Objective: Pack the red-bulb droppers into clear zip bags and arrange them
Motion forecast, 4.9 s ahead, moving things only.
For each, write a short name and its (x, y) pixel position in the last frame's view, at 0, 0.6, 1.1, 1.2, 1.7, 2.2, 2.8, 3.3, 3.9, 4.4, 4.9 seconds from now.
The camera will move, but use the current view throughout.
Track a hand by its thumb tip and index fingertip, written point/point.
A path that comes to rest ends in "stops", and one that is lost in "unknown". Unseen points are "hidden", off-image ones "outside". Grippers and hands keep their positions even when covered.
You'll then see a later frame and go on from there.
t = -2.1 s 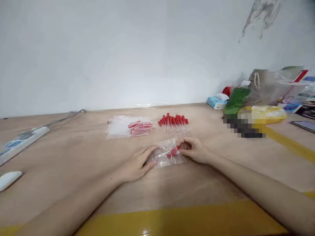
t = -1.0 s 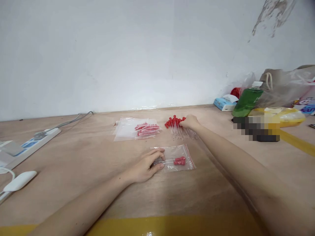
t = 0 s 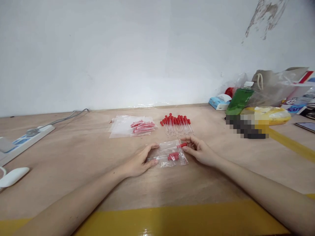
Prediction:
red-bulb dropper: (176, 148) (165, 153) (165, 153) (164, 153) (165, 153) (165, 153) hidden hidden hidden hidden hidden
red-bulb dropper: hidden hidden (184, 123) (183, 123) (192, 116) (186, 141) (176, 149) (167, 150) (163, 149) stops
left hand: (157, 161)/(160, 147) (158, 161)/(162, 151) (157, 161)/(157, 157) (157, 162)/(158, 157) (158, 161)/(158, 157) (158, 161)/(158, 156) (159, 161)/(161, 148) (159, 161)/(163, 148) (158, 160)/(162, 150) stops
right hand: (183, 148)/(181, 142) (181, 144)/(180, 144) (178, 117)/(178, 117) (178, 118)/(178, 117) (191, 111)/(192, 109) (193, 133)/(196, 133) (182, 147)/(183, 145) (179, 149)/(178, 146) (183, 144)/(183, 140) (182, 124)/(185, 125) (186, 122)/(190, 117)

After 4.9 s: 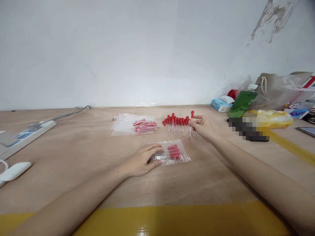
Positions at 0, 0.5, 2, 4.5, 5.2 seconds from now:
clear zip bag: (170, 152) (172, 152) (171, 151) (102, 131) (102, 131)
clear zip bag: hidden hidden hidden (116, 116) (168, 153)
red-bulb dropper: (192, 122) (192, 136) (166, 147) hidden hidden
left hand: (161, 162)/(165, 150) (161, 162)/(167, 148) (161, 161)/(166, 153) (115, 115)/(116, 117) (163, 158)/(167, 148)
right hand: (189, 122)/(192, 118) (190, 133)/(196, 129) (187, 134)/(187, 133) (191, 130)/(194, 124) (194, 132)/(201, 129)

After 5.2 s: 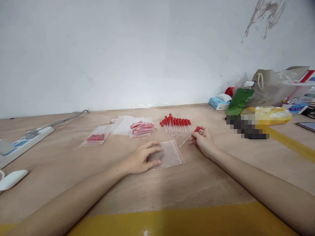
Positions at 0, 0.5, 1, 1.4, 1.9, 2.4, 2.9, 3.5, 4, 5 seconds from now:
clear zip bag: (165, 155) (168, 153) (169, 153) (169, 151) (168, 151) (171, 151) stops
red-bulb dropper: (190, 137) (177, 145) (176, 150) (173, 152) (171, 157) (171, 156) (171, 156) (171, 156) (171, 157) (172, 160)
red-bulb dropper: hidden hidden hidden hidden hidden (192, 127) (192, 124) (183, 144) (173, 154) (171, 156)
left hand: (161, 161)/(165, 150) (163, 161)/(165, 145) (165, 160)/(168, 145) (161, 161)/(164, 148) (158, 163)/(163, 150) (157, 160)/(163, 156) (157, 161)/(163, 156) (158, 162)/(162, 146) (158, 163)/(162, 146) (158, 163)/(164, 154)
right hand: (191, 132)/(198, 129) (183, 141)/(186, 138) (184, 151)/(186, 145) (183, 153)/(183, 150) (184, 155)/(186, 156) (187, 128)/(192, 123) (189, 124)/(190, 123) (188, 137)/(192, 134) (184, 155)/(182, 150) (193, 127)/(193, 125)

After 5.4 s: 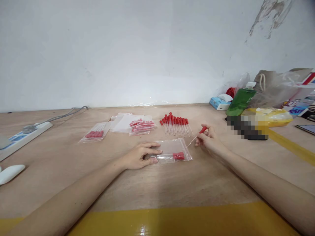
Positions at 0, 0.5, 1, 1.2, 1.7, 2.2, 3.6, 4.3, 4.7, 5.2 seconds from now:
red-bulb dropper: (196, 137) (178, 147) (169, 151) (168, 151) (168, 150) (169, 151) hidden hidden hidden hidden
red-bulb dropper: hidden hidden (189, 127) (189, 127) (200, 127) (180, 141) (168, 148) (168, 148) hidden hidden
red-bulb dropper: hidden hidden hidden hidden hidden (186, 127) (197, 123) (180, 140) (170, 145) (166, 145)
right hand: (196, 134)/(201, 124) (187, 148)/(183, 146) (189, 137)/(187, 135) (190, 126)/(192, 124) (198, 125)/(203, 115) (186, 139)/(190, 137) (195, 123)/(195, 117) (188, 136)/(190, 136) (181, 142)/(178, 142) (176, 140)/(176, 142)

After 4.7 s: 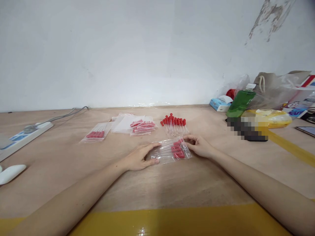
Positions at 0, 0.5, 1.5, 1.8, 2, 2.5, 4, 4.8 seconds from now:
clear zip bag: (170, 150) (171, 150) (187, 129) (206, 120) (202, 124) hidden (202, 126) (202, 126)
clear zip bag: hidden hidden hidden hidden (126, 122) (126, 120) (170, 154) (170, 154)
red-bulb dropper: hidden hidden hidden hidden hidden (186, 128) (198, 138) (195, 142)
left hand: (159, 161)/(162, 145) (159, 161)/(163, 144) (147, 139)/(148, 137) (122, 126)/(121, 125) (124, 125)/(119, 125) (118, 117)/(117, 119) (153, 160)/(162, 154) (155, 161)/(163, 155)
right hand: (182, 143)/(179, 143) (177, 141)/(177, 143) (195, 127)/(191, 128) (216, 120)/(212, 118) (207, 125)/(206, 121) unknown

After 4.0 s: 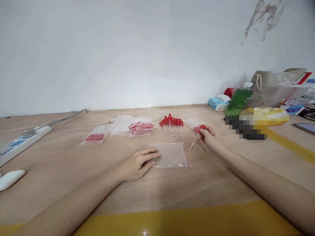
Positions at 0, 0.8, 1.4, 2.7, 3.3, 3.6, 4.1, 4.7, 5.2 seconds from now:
red-bulb dropper: (197, 138) (194, 142) (193, 142) (176, 154) (177, 158) (177, 157) (175, 159) stops
red-bulb dropper: hidden hidden hidden hidden hidden hidden (185, 129) (185, 127) (192, 120)
left hand: (153, 162)/(162, 155) (154, 162)/(162, 156) (174, 166)/(185, 162) (157, 161)/(163, 150) (160, 163)/(165, 152) (160, 167)/(165, 153) (158, 163)/(165, 156) stops
right hand: (199, 129)/(200, 128) (197, 134)/(199, 133) (195, 135)/(197, 133) (185, 148)/(187, 152) (185, 149)/(192, 151) (185, 147)/(192, 148) (188, 140)/(192, 137) (184, 127)/(184, 126) (194, 121)/(193, 122)

